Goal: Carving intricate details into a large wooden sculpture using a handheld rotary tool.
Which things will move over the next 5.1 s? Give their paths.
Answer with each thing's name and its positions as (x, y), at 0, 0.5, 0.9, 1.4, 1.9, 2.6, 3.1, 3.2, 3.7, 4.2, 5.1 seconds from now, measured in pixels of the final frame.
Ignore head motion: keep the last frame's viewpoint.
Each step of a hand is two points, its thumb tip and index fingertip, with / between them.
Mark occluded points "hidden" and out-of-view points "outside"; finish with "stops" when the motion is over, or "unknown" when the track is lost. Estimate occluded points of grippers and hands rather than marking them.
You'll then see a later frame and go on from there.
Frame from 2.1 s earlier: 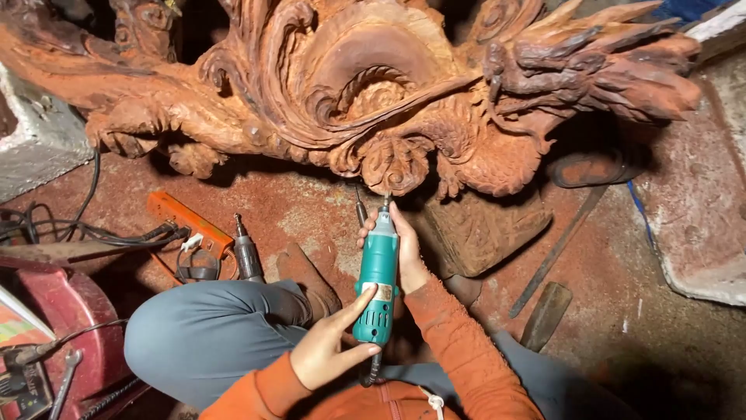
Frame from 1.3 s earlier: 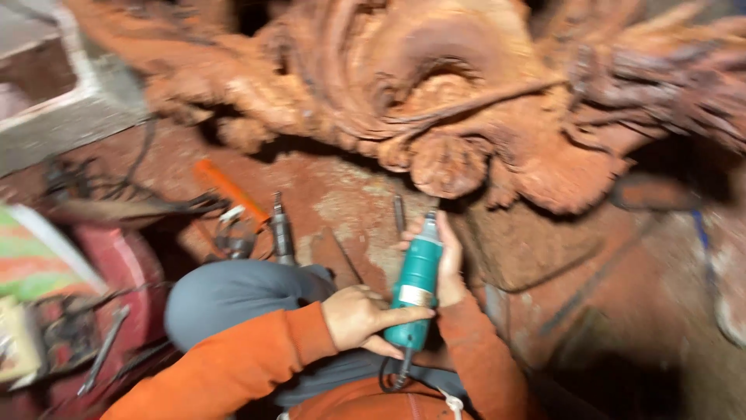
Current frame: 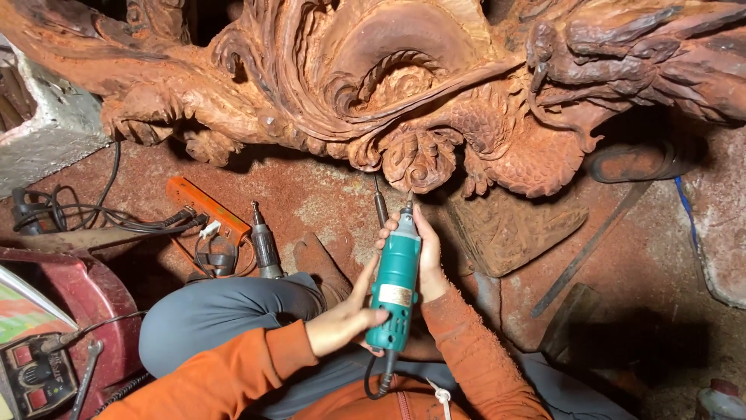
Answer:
teal rotary tool: (395, 283) (399, 279) (401, 279) (401, 279) (393, 281) (380, 276) (362, 275) (356, 274) (343, 248) (346, 232) (353, 228)
left hand: (384, 311)/(375, 251) (413, 301)/(381, 250) (414, 298)/(382, 245) (412, 300)/(382, 247) (402, 308)/(382, 254) (381, 307)/(372, 254) (382, 312)/(366, 255) (372, 309)/(359, 252) (342, 286)/(348, 230) (346, 267)/(358, 213) (346, 265)/(361, 209)
right hand: (417, 206)/(400, 218) (415, 206)/(398, 218) (418, 203)/(401, 217) (417, 204)/(400, 217) (414, 207)/(397, 219) (409, 209)/(390, 219) (398, 208)/(378, 218) (394, 210)/(374, 220) (406, 206)/(380, 208) (411, 196)/(387, 193) (419, 196)/(391, 188)

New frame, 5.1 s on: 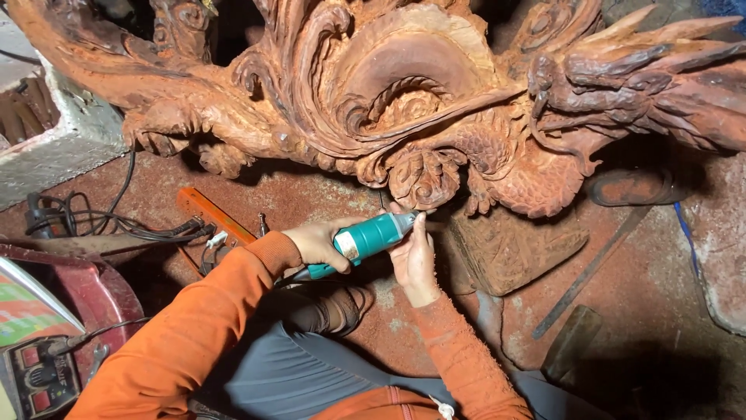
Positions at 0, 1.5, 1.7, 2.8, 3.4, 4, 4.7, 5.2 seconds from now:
teal rotary tool: (359, 243) (369, 281) (367, 282) (368, 276) (355, 267) (354, 267) (353, 262) (354, 258)
left hand: (351, 277)/(367, 224) (379, 312)/(367, 255) (373, 314)/(362, 259) (385, 303)/(364, 253) (368, 299)/(354, 244) (369, 298)/(350, 244) (369, 293)/(352, 244) (363, 291)/(353, 238)
right hand: (423, 215)/(397, 206) (406, 223)/(383, 233) (401, 223)/(379, 234) (392, 211)/(374, 228) (396, 208)/(372, 220) (388, 207)/(365, 218) (386, 203)/(364, 214) (395, 204)/(372, 214)

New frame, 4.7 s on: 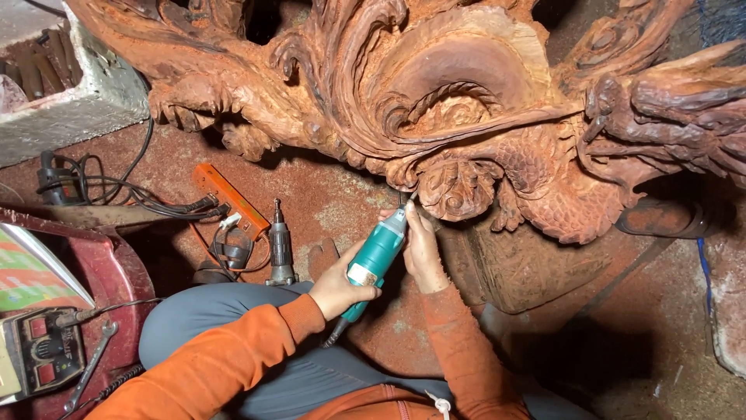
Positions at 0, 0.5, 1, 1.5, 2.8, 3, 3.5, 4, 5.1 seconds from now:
teal rotary tool: (373, 261) (375, 257) (372, 254) (381, 248) (378, 246) (377, 248) (378, 251) (375, 249) (353, 233)
left hand: (389, 296)/(373, 242) (384, 294)/(376, 236) (385, 288)/(373, 229) (395, 284)/(379, 228) (374, 286)/(368, 223) (373, 287)/(366, 228) (384, 287)/(371, 228) (378, 291)/(369, 230) (350, 267)/(357, 210)
right hand: (413, 204)/(387, 212) (423, 206)/(397, 212) (419, 199)/(395, 203) (417, 196)/(412, 195) (426, 202)/(400, 200) (422, 202)/(399, 200) (422, 197)/(402, 196) stops

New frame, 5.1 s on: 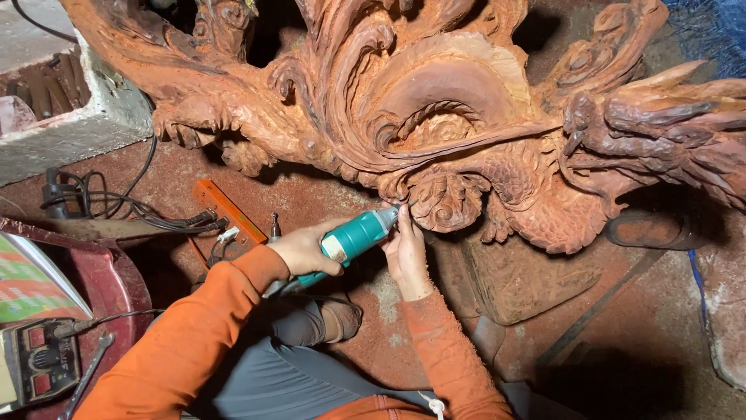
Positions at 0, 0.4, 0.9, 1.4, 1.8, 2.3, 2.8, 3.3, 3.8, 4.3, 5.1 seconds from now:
teal rotary tool: (347, 243) (358, 255) (371, 266) (379, 279) (377, 277) (380, 282) (381, 276) (370, 272) (370, 272) (386, 299) (359, 306)
left hand: (344, 276)/(351, 221) (365, 291)/(360, 234) (385, 297)/(368, 246) (396, 309)/(374, 258) (396, 307)/(375, 257) (393, 317)/(376, 261) (395, 309)/(381, 255) (384, 304)/(370, 251) (382, 304)/(367, 251) (391, 334)/(379, 275) (369, 343)/(344, 274)
right hand: (404, 207)/(392, 204) (407, 208)/(393, 207) (406, 207)/(394, 209) (409, 217)/(391, 224) (408, 215)/(391, 220) (413, 223)/(394, 226) (423, 219)/(402, 225) (414, 218)/(394, 222) (410, 217)/(393, 222) (418, 238)/(397, 240) (388, 233)/(369, 246)

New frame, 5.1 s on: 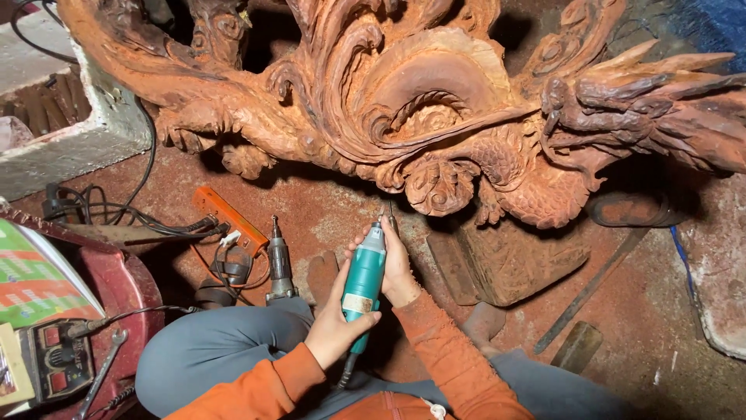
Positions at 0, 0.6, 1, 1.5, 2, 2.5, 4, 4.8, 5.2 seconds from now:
teal rotary tool: (362, 287) (347, 277) (356, 254) (383, 204) (384, 189) (371, 190) (354, 197) (336, 195) (327, 195)
left hand: (374, 318)/(347, 258) (357, 308)/(338, 248) (364, 289)/(351, 224) (399, 232)/(387, 171) (397, 215)/(386, 157) (381, 214)/(375, 159) (359, 218)/(357, 164) (339, 217)/(341, 167) (332, 218)/(334, 169)
right hand: (386, 218)/(369, 232) (377, 211)/(360, 223) (396, 192)/(374, 204) (437, 156)/(409, 159) (435, 148)/(408, 151) (425, 155)/(398, 156) (412, 164)/(385, 165) (395, 163)/(368, 165) (386, 162)/(360, 165)

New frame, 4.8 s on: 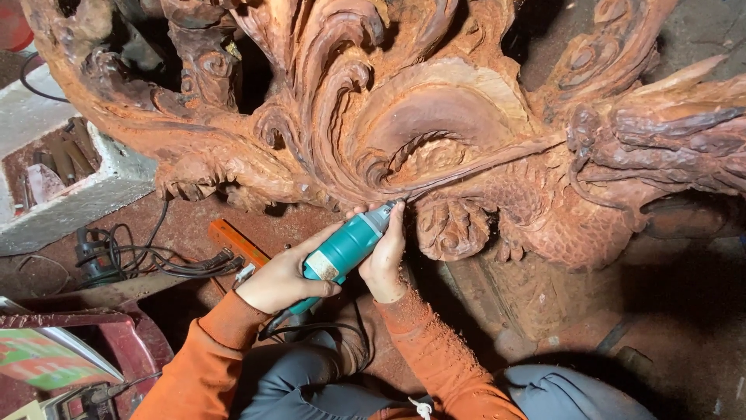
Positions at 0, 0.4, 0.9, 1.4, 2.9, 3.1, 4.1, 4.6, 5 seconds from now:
teal rotary tool: (338, 254) (329, 256) (300, 259) (332, 246) (313, 304) (334, 325) (356, 356) stops
left hand: (340, 292)/(341, 223) (332, 294)/(333, 227) (306, 301)/(308, 227) (329, 285)/(334, 218) (317, 345)/(302, 273) (345, 366)/(320, 293) (362, 400)/(337, 321) (364, 400)/(342, 322) (369, 394)/(347, 321)
right hand: (405, 204)/(374, 208) (395, 204)/(366, 210) (370, 205)/(338, 210) (401, 201)/(367, 204) (356, 232)/(327, 247) (366, 248)/(341, 267) (387, 279)/(362, 300) stops

